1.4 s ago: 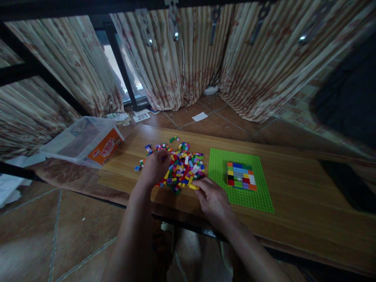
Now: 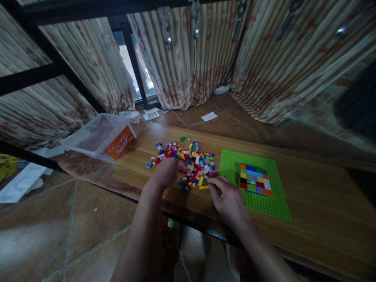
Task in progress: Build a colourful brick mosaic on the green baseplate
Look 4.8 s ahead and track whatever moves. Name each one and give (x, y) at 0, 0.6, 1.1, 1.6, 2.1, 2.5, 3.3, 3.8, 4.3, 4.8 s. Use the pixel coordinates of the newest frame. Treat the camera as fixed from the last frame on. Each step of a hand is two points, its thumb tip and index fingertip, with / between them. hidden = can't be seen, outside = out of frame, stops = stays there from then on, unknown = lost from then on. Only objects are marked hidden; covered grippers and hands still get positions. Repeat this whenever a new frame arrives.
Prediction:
white brick: hidden hidden hidden hidden hidden hidden hidden (206, 175) (212, 169) (216, 171)
left hand: (181, 176)/(186, 174) (191, 168)/(192, 169) (191, 169)/(196, 169) (187, 171)/(192, 170) (183, 171)/(190, 167) (182, 167)/(188, 170) (193, 161)/(193, 159) (195, 160)/(196, 161) (211, 172)/(211, 173) (210, 173)/(218, 168)
right hand: (212, 185)/(205, 183) (212, 185)/(205, 184) (211, 186)/(204, 186) (221, 179)/(216, 177) (220, 175)/(216, 169) (213, 172)/(211, 170) (209, 176)/(206, 173) (210, 176)/(206, 172) (215, 172)/(208, 169) (221, 174)/(214, 171)

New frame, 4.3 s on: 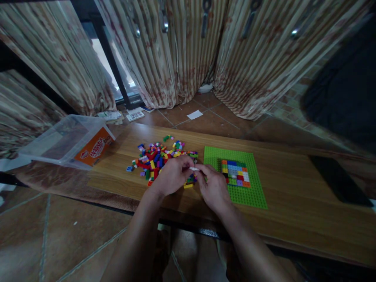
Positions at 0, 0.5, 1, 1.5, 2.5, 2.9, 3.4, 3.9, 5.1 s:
left hand: (193, 171)/(194, 172) (193, 172)/(200, 166) (194, 172)/(202, 166) (196, 173)/(203, 168) (194, 172)/(202, 167) (194, 172)/(203, 168) (195, 173)/(203, 170) (191, 168)/(198, 165) (141, 164)/(145, 161)

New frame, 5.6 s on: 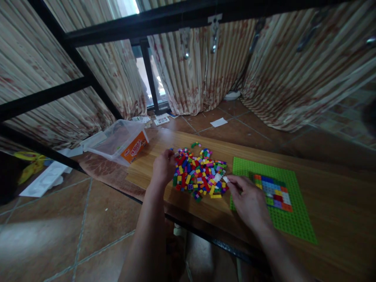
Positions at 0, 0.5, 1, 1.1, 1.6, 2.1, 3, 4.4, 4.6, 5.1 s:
white brick: (226, 179) (228, 180) (232, 182) (232, 181) (231, 181) (234, 183) (270, 192) stops
small white brick: hidden (227, 175) (232, 180) (232, 179) (231, 178) (233, 181) hidden hidden hidden hidden
left hand: (175, 156)/(176, 156) (227, 178)/(228, 177) (234, 182)/(233, 181) (235, 181)/(232, 180) (232, 178)/(229, 175) (233, 178)/(231, 175) (259, 205)/(262, 195) (260, 206)/(267, 188) stops
right hand: (230, 182)/(226, 179) (233, 184)/(224, 180) (234, 183)/(229, 180) (235, 183)/(229, 180) (237, 184)/(232, 183) (237, 185)/(232, 182) (272, 196)/(269, 191) (279, 193)/(276, 194) (280, 194)/(277, 194) (276, 198)/(275, 192)

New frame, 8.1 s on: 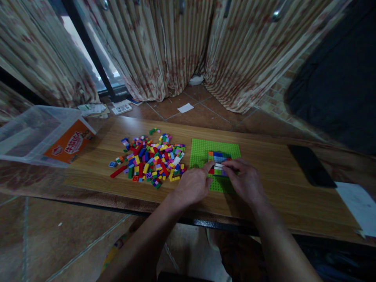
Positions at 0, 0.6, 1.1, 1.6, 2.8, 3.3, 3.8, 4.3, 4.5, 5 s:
left hand: (210, 179)/(213, 161) (210, 179)/(215, 163) (210, 182)/(216, 165) (208, 183)/(216, 166) (201, 168)/(202, 155) (211, 180)/(217, 172) (211, 180)/(217, 172) (212, 179)/(217, 172) (212, 178)/(217, 171) (209, 178)/(212, 170)
right hand: (225, 167)/(221, 167) (224, 167)/(219, 167) (225, 165)/(226, 165) (224, 166)/(224, 167) (229, 161)/(229, 154) (224, 170)/(226, 158) (223, 170)/(225, 158) (222, 170)/(223, 156) (225, 167)/(225, 156) (225, 175)/(223, 170)

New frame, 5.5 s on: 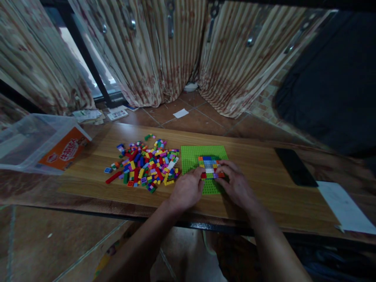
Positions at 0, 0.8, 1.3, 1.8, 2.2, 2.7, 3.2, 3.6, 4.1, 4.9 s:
light purple brick: (216, 175) (216, 174) (217, 175) (217, 176) (223, 172) (212, 178) (223, 173) (215, 176) stops
left hand: (202, 181)/(206, 174) (208, 187)/(213, 177) (211, 188)/(213, 176) (204, 182)/(207, 170) (207, 174)/(211, 174) (213, 178)/(211, 175) (206, 176)/(206, 174) (205, 177)/(206, 176) (206, 180)/(210, 175) (206, 185)/(214, 176)
right hand: (217, 177)/(216, 176) (218, 176)/(214, 176) (218, 176)/(215, 177) (217, 177)/(215, 176) (222, 176)/(224, 173) (213, 182)/(212, 174) (224, 175)/(223, 172) (216, 177)/(214, 175) (216, 176)/(215, 176) (216, 175)/(213, 180)

